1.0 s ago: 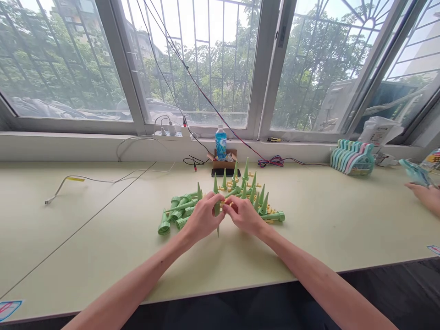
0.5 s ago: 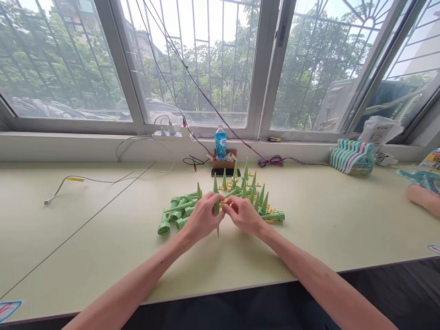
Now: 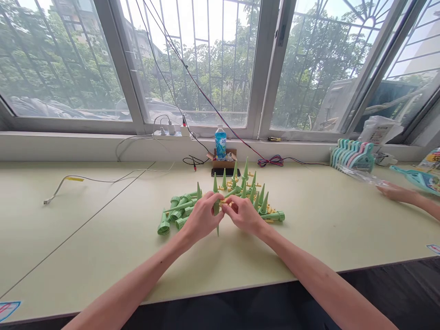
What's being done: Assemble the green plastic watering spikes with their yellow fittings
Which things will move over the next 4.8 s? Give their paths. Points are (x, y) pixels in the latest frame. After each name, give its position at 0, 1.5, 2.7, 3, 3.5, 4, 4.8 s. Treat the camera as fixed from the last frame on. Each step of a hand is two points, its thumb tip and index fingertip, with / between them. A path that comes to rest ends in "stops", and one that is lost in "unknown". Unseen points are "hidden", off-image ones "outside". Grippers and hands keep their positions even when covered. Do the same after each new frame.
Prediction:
green plastic watering spike: (217, 214) (217, 214) (218, 215) (219, 215) (219, 215) (219, 215) (221, 201)
left hand: (223, 209)/(226, 204) (224, 208)/(226, 204) (226, 209)/(227, 206) (227, 209)/(227, 206) (227, 209)/(227, 200) (228, 210)/(228, 201) (219, 191)/(217, 191)
right hand: (224, 206)/(226, 211) (224, 205)/(226, 211) (226, 205)/(231, 213) (227, 203)/(233, 213) (228, 201)/(236, 212) (227, 201)/(236, 213) (224, 207)/(226, 197)

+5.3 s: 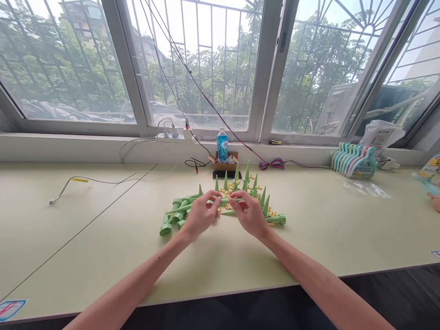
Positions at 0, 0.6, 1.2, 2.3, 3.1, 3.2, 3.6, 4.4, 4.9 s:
green plastic watering spike: (223, 202) (232, 199) (226, 209) (226, 186) (216, 188) (216, 188) (216, 193) stops
left hand: (223, 199)/(224, 200) (228, 207)/(223, 201) (227, 212)/(225, 214) (234, 226)/(226, 234) (233, 227)/(226, 235) (233, 227)/(226, 235) (232, 227)/(225, 236) (232, 231)/(228, 240) (232, 231)/(227, 239)
right hand: (231, 200)/(230, 200) (236, 195)/(236, 197) (229, 202)/(230, 207) (229, 179)/(232, 185) (215, 172)/(217, 176) (215, 172)/(217, 176) (217, 184)/(217, 182) (207, 187)/(209, 186) (207, 188)/(213, 187)

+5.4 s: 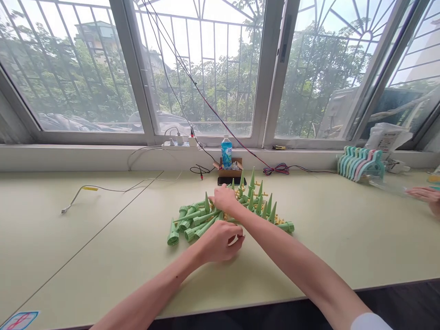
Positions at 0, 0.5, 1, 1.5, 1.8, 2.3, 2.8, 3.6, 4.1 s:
green plastic watering spike: (217, 199) (221, 197) (226, 194) stops
green plastic watering spike: hidden hidden hidden (220, 214) (220, 214) (222, 212) (227, 202) (223, 198) (214, 192)
left hand: (239, 238)/(234, 246) (239, 238)/(236, 246) (242, 241)/(236, 248) (245, 249)/(236, 257) (244, 249)/(235, 255) (248, 247)/(236, 255) (234, 226)/(228, 243) (229, 204)/(225, 212) (221, 198)/(216, 201)
right hand: (207, 197)/(217, 196) (207, 198)/(218, 196) (223, 207)/(222, 207) (215, 216)/(217, 210) (214, 220)/(217, 206) (219, 215)/(218, 205) (226, 209)/(226, 202) (230, 214)/(228, 205) (230, 209)/(226, 207)

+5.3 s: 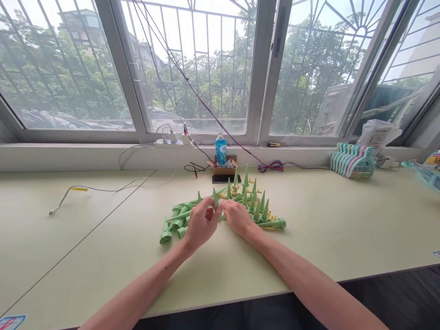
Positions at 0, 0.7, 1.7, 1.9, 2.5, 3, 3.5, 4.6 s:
green plastic watering spike: (216, 199) (218, 199) (211, 194) (212, 195) (212, 199) (205, 196) (207, 196) (210, 197)
left hand: (221, 205)/(212, 211) (223, 207)/(216, 213) (216, 198)/(209, 208) (219, 201)/(212, 207) (219, 201)/(215, 207) (215, 197)/(211, 202) (216, 198)/(213, 203) (219, 200)/(215, 204)
right hand: (226, 209)/(222, 210) (228, 210)/(223, 213) (225, 202)/(220, 204) stops

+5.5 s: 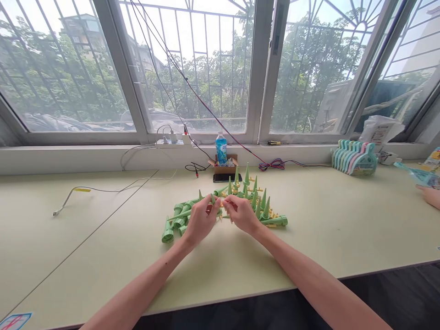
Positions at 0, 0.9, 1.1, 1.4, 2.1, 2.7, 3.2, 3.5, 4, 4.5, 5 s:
green plastic watering spike: (213, 199) (210, 198) (212, 199) (214, 200) (217, 205) (220, 201) (221, 204) (222, 208) (223, 215) (222, 203) (222, 198)
left hand: (220, 201)/(219, 207) (218, 198)/(216, 205) (220, 200)/(217, 208) (220, 201)/(217, 209) (225, 207)/(221, 211) (211, 196)/(219, 201) (219, 199)/(219, 200) (221, 200)/(221, 201) (223, 205)/(220, 198) (224, 205)/(221, 201) (215, 196)/(217, 194)
right hand: (224, 201)/(224, 209) (221, 207)/(220, 207) (222, 206)/(224, 211) (223, 204)/(227, 213) (227, 205)/(232, 213) (228, 197)/(231, 207) (229, 197)/(229, 206) (229, 197)/(230, 207) (229, 197)/(233, 207) (229, 197)/(233, 208) (232, 194)/(231, 203)

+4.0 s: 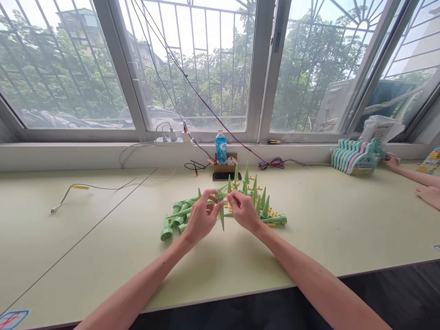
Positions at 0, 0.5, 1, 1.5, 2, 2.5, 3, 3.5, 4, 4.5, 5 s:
green plastic watering spike: (222, 214) (221, 202) (222, 196) (221, 200) (225, 204) (223, 199) (224, 195) (221, 202) (220, 204) (226, 207) (226, 209)
left hand: (223, 203)/(219, 197) (223, 204)/(220, 199) (215, 195)/(217, 192) (216, 196)/(224, 197) (223, 203)/(223, 197) (225, 209)/(225, 196) (218, 195)/(215, 192) (219, 195)/(219, 203) (222, 198)/(221, 200) (227, 205)/(220, 197) (225, 202)/(220, 197)

